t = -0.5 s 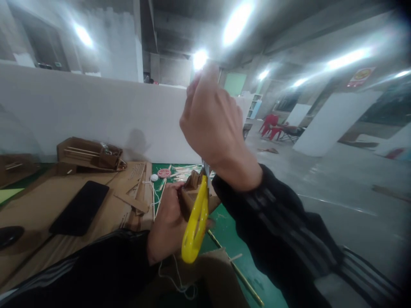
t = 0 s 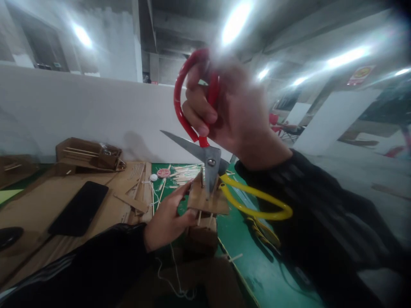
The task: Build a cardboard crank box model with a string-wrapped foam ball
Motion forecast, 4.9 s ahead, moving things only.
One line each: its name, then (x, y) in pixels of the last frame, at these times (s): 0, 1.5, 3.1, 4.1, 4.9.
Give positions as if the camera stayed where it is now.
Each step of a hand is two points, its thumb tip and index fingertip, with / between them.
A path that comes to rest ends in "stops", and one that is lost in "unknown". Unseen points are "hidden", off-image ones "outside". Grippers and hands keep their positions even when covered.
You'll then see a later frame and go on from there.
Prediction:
scissors with red and yellow handles: (212, 161) (207, 167) hidden hidden (222, 196)
cardboard crank box model: (205, 214) (194, 195) (192, 198) (197, 205) (171, 175)
left hand: (196, 208)/(199, 178) (206, 213)/(185, 180) (190, 199)/(180, 173) (191, 210)/(187, 175) (157, 169)/(155, 152)
right hand: (216, 10)/(206, 90) (173, 99)/(206, 89) unknown

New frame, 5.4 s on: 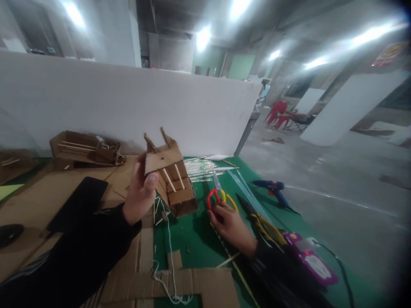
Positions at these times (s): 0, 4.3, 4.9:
scissors with red and yellow handles: (219, 193) (238, 193) (238, 193)
cardboard crank box model: (171, 176) (215, 212) (215, 212)
white string: (171, 272) (181, 253) (198, 236)
left hand: (156, 171)/(154, 153) (179, 224)/(202, 222) (192, 196)/(209, 193)
right hand: (209, 211)/(215, 223) (217, 271)/(207, 232) outside

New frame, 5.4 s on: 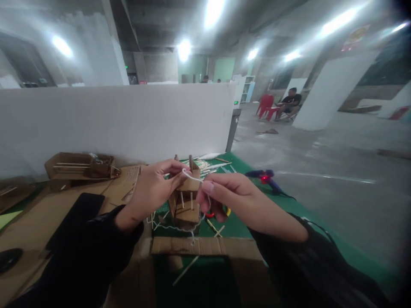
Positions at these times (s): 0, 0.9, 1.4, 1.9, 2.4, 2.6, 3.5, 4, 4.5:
cardboard crank box model: (186, 198) (186, 198) (185, 196) (187, 192) (188, 193) (188, 193) (188, 192) (193, 192) (198, 197)
white string: (200, 192) (204, 194) (196, 207) (191, 205) (192, 206) (192, 206) (192, 207) (196, 206) (190, 209)
left hand: (192, 173)/(189, 170) (185, 175)/(185, 173) (186, 176)/(186, 175) (184, 173)/(186, 175) (186, 176)/(188, 176) (186, 176)/(188, 177) (181, 176)/(184, 175) (180, 178)/(185, 174) (186, 176)/(195, 171)
right hand: (200, 182)/(201, 205) (205, 176)/(206, 199) (192, 190)/(193, 197) (188, 185)/(186, 194) (188, 187)/(186, 192) (188, 187)/(186, 193) (189, 186)/(186, 193) (198, 185)/(196, 193) (217, 225)/(215, 224)

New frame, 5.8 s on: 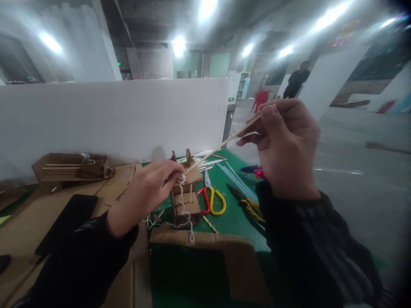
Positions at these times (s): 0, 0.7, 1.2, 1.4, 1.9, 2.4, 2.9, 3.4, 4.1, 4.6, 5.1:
long wooden stick: (225, 143) (227, 142) (217, 136) (201, 143) (206, 133) (210, 127) (213, 129) (202, 131) (179, 149) (194, 122) (189, 125)
left hand: (177, 175)/(182, 173) (176, 175)/(182, 174) (177, 177)/(182, 176) (178, 180)/(179, 179) (178, 180)/(178, 179) (176, 177)/(177, 178) (175, 179)/(176, 179) (175, 179)/(176, 179) (176, 182)/(183, 181) (175, 184)/(177, 175) (176, 184)/(177, 180)
right hand: (262, 112)/(268, 112) (256, 113)/(261, 115) (236, 101)/(233, 105) (191, 99)/(197, 104) (211, 79)/(217, 88) (222, 84)/(225, 91) (227, 91)/(228, 97) (211, 94)/(215, 100) (174, 123)/(179, 127) (203, 82)/(208, 87) (196, 85)/(200, 94)

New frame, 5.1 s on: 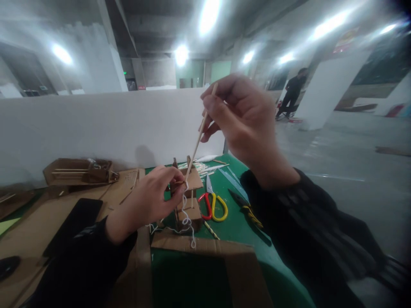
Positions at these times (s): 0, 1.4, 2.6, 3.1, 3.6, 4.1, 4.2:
cardboard crank box model: (189, 198) (189, 198) (175, 193) (176, 196) stops
white string: (185, 214) (176, 214) (178, 217) (179, 211) (166, 231) (176, 221) (178, 217)
long wooden stick: (201, 133) (237, 186) (187, 194) stops
left hand: (182, 188)/(184, 184) (174, 187)/(181, 180) (176, 190)/(176, 179) (171, 185)/(175, 175) (173, 183)/(180, 176) stops
right hand: (204, 96)/(208, 104) (264, 202)/(261, 197) (181, 202)/(183, 206) (191, 244)/(189, 250) unknown

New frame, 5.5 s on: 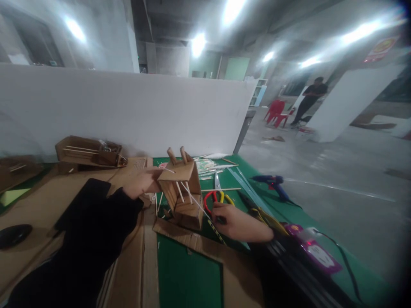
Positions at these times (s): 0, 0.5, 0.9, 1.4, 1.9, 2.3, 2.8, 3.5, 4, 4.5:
white string: (196, 201) (205, 198) (204, 200) (200, 198) (198, 197) (198, 197) (200, 197) (198, 197) (203, 197) (206, 200)
right hand: (217, 223)/(218, 229) (215, 216)/(219, 223) (209, 214)/(209, 220) (201, 211)/(195, 211) (206, 214)/(205, 215) (206, 215)/(202, 213) (198, 204)/(205, 205) (199, 205)/(203, 205) (199, 202)/(198, 208) (203, 209)/(205, 214)

